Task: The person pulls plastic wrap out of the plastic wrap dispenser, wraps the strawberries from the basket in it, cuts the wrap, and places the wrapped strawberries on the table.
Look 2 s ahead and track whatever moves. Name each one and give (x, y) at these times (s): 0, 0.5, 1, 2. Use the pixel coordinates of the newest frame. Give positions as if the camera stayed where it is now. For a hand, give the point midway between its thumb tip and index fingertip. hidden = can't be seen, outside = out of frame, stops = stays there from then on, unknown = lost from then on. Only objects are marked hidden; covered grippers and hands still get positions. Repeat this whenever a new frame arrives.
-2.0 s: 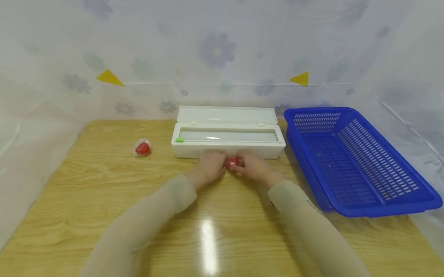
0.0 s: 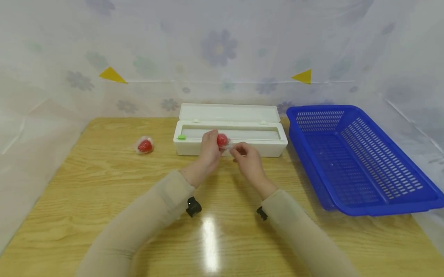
red strawberry in clear plastic wrap: (222, 141) (234, 143) (235, 144) hidden
left hand: (220, 131) (231, 140) (233, 139) unknown
right hand: (233, 150) (246, 138) (236, 133) unknown

